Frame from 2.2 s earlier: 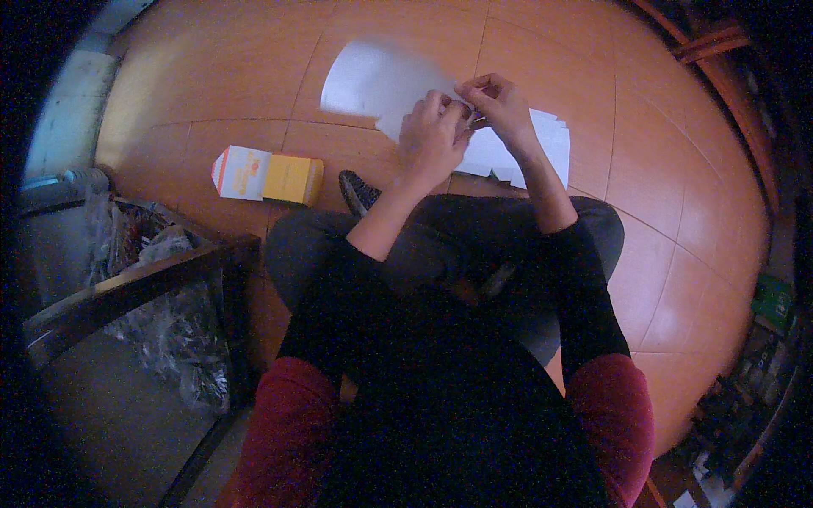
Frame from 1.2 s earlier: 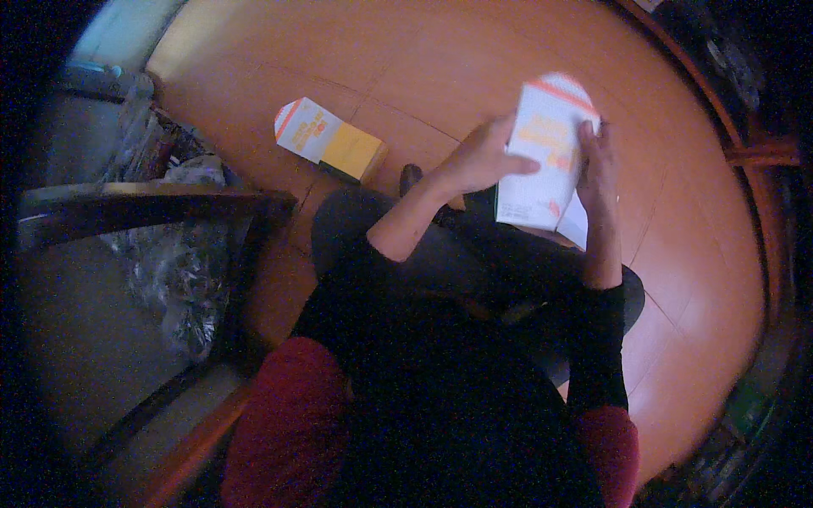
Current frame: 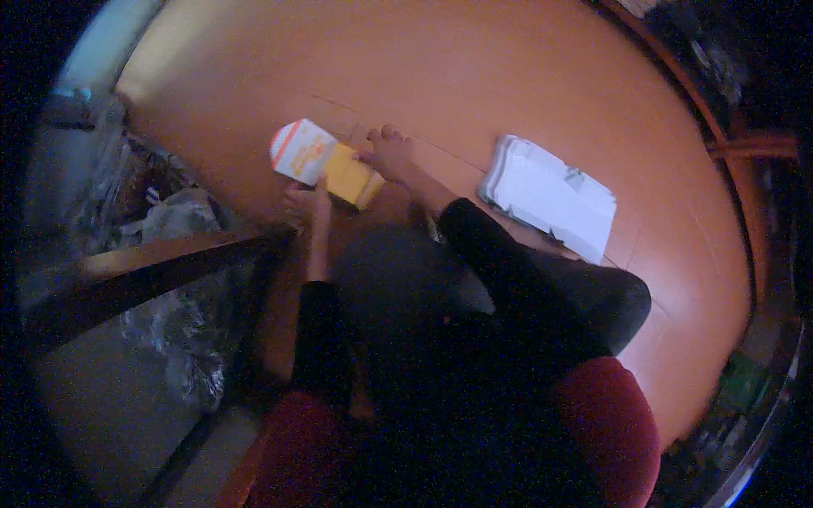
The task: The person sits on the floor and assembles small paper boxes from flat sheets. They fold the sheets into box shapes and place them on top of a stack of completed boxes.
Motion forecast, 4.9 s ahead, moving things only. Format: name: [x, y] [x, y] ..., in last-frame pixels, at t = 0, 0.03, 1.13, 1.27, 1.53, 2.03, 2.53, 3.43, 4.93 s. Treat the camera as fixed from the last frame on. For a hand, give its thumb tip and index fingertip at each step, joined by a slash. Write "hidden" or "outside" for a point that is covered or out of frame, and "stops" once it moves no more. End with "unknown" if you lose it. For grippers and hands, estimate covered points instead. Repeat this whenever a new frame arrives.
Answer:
white and yellow printed paper box: [328, 163] [330, 160] [333, 158] [332, 161] [351, 166] stops
white and yellow printed paper box: [554, 194] [554, 194] [585, 197] [584, 181] [613, 206] [624, 178] [523, 180] [536, 121] [522, 117]
left hand: [329, 174]/[298, 179] [328, 173]/[297, 180] [370, 186]/[332, 143] [359, 193]/[329, 146] [531, 175]/[524, 133] [584, 212]/[589, 208] [546, 204]/[539, 206] [539, 173]/[534, 178] [553, 170]/[551, 163]
right hand: [364, 153]/[377, 134] [375, 151]/[388, 131] [550, 171]/[554, 167] [572, 163]/[573, 160] [600, 180]/[598, 172] [605, 169]/[602, 168] [553, 191]/[557, 181] [554, 176]/[563, 165] [570, 165]/[579, 162]

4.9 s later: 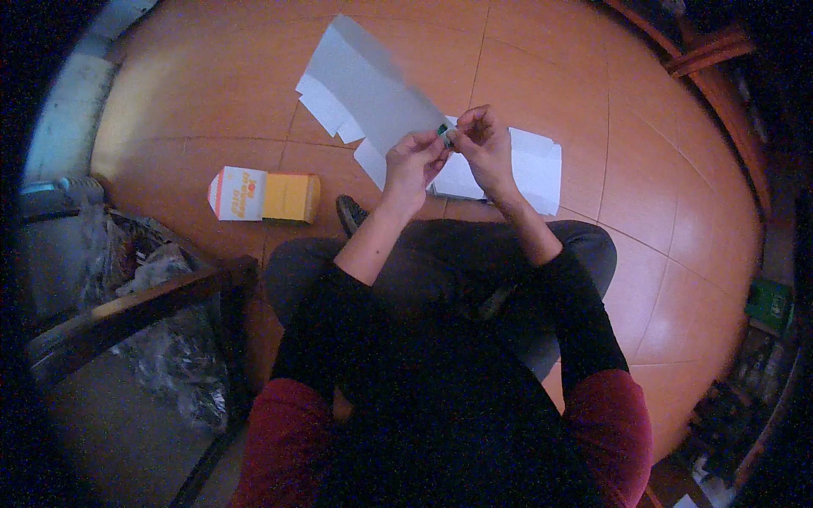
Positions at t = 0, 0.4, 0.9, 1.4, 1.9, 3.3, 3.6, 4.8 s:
white and yellow printed paper box: [373, 104] [367, 102] [351, 79] [342, 82] [360, 78] [439, 125] [423, 157] [413, 138]
right hand: [453, 131]/[462, 124] [442, 141]/[453, 130] [443, 149]/[451, 132] [446, 135]/[455, 128] [442, 133]/[456, 134] [459, 130]/[462, 130] [461, 144]/[465, 139] [445, 162]/[453, 144]

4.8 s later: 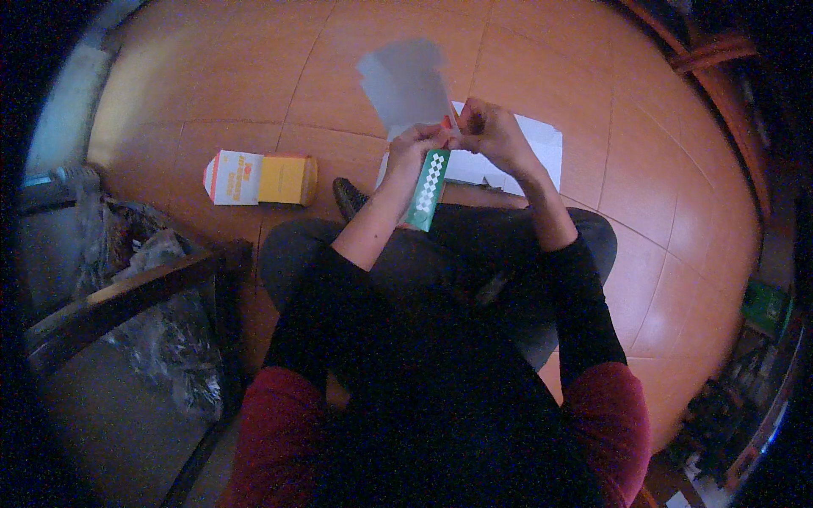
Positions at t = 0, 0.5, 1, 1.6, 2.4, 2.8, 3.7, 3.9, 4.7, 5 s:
white and yellow printed paper box: [417, 121] [403, 106] [394, 112] [400, 120] [430, 149] [432, 150] [420, 116] [394, 86] [406, 134] [402, 127]
left hand: [447, 133]/[447, 132] [438, 117]/[442, 106] [433, 118]/[434, 111] [417, 89]/[413, 81] [434, 115]/[431, 122] [432, 113]/[434, 115] [404, 92]/[412, 78] [421, 115]/[420, 109] [452, 141]/[446, 131] [441, 133]/[429, 130]
right hand: [449, 145]/[458, 127] [450, 128]/[462, 105] [440, 130]/[447, 126] [430, 145]/[441, 99] [452, 119]/[455, 107] [456, 112]/[457, 106] [428, 141]/[440, 101] [461, 99]/[450, 101] [461, 139]/[454, 127] [455, 135]/[452, 117]

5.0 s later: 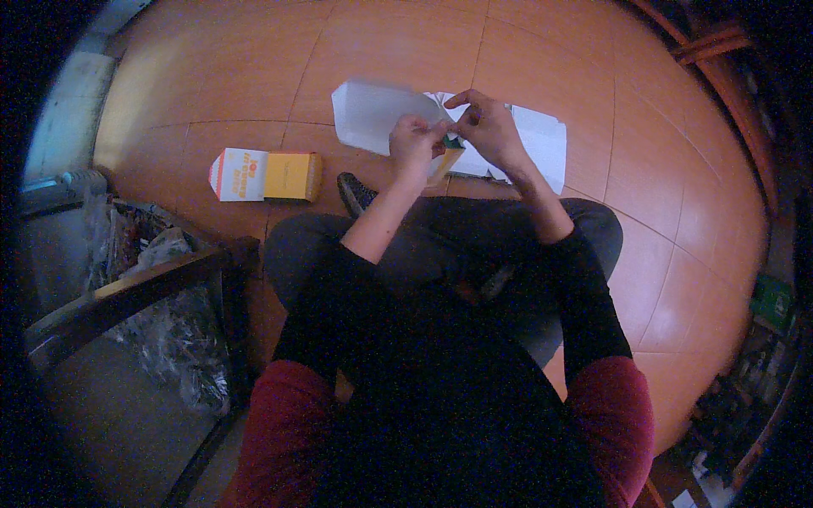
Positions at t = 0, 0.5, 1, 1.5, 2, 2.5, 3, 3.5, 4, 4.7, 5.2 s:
white and yellow printed paper box: [404, 119] [398, 80] [378, 102] [378, 102] [385, 102] [398, 103] [398, 137] [397, 104] [402, 101] [428, 127] [434, 140]
left hand: [444, 125]/[431, 123] [432, 119]/[424, 109] [431, 115]/[414, 114] [375, 75]/[379, 74] [422, 92]/[421, 88] [430, 105]/[427, 97] [412, 113]/[407, 104] [412, 96]/[421, 85] [460, 137]/[450, 115] [423, 98]/[418, 95] [433, 110]/[431, 108]
right hand: [457, 126]/[454, 109] [451, 120]/[454, 101] [437, 125]/[446, 105] [430, 139]/[438, 108] [448, 113]/[456, 98] [450, 109]/[458, 106] [444, 113]/[455, 98] [450, 109]/[453, 109] [480, 104]/[476, 84] [451, 104]/[451, 94] [446, 109]/[450, 106]

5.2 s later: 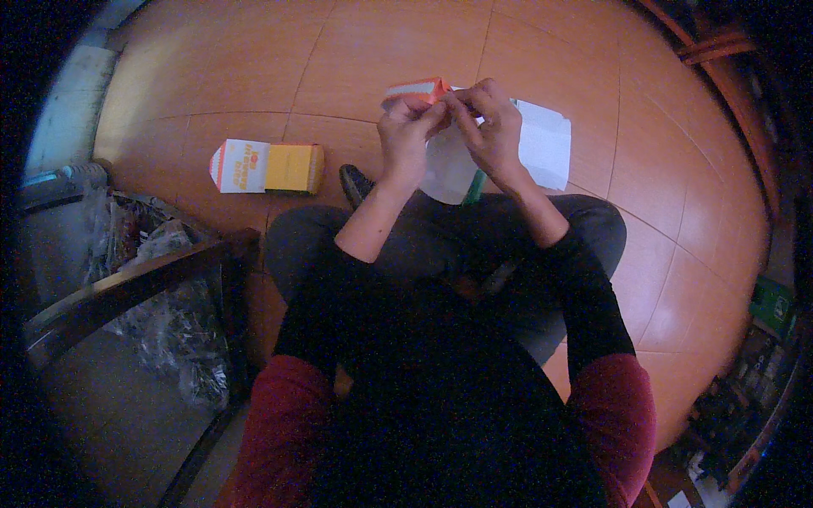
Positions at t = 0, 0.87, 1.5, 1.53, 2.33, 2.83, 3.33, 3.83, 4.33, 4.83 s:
white and yellow printed paper box: [440, 137] [443, 135] [306, 128] [292, 131] [252, 157] [262, 164] stops
flat printed paper box sheet: [533, 142] [533, 142] [533, 142] [533, 142] [533, 142] [533, 142] [533, 142] [507, 129] [478, 92] [413, 68]
left hand: [438, 105]/[437, 102] [436, 90]/[445, 87] [284, 106]/[278, 96] [268, 110]/[261, 100] [259, 162]/[244, 161] [271, 170]/[253, 178] [263, 194]/[250, 200] [327, 121]/[313, 101] [450, 119]/[450, 99] [451, 117]/[446, 121]
right hand: [452, 104]/[456, 101] [444, 116]/[464, 98] [315, 93]/[317, 74] [305, 99]/[305, 80] [282, 144]/[291, 129] [309, 139]/[317, 118] [433, 148]/[460, 122] [451, 137]/[461, 133] [477, 73]/[495, 67] [469, 102]/[471, 98]

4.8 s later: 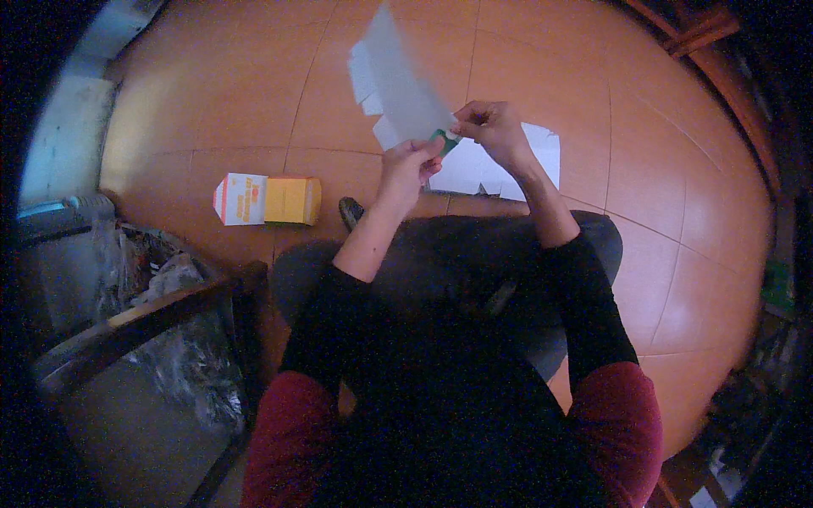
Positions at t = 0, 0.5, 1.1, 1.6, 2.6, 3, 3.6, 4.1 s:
flat printed paper box sheet: [404, 95] [379, 102] [356, 98] [351, 88] [347, 82] [340, 79] [349, 74] [339, 85]
left hand: [439, 143]/[436, 147] [430, 136]/[436, 141] [426, 138]/[433, 132] [425, 135]/[422, 129] [427, 127]/[423, 117] [425, 127]/[426, 119] [426, 124]/[428, 112] [427, 125]/[417, 112]
right hand: [455, 126]/[457, 123] [443, 124]/[445, 119] [439, 125]/[441, 121] [435, 125]/[437, 121] [430, 139]/[437, 112] [432, 132]/[440, 112] [435, 126]/[445, 111] [433, 123]/[445, 121]

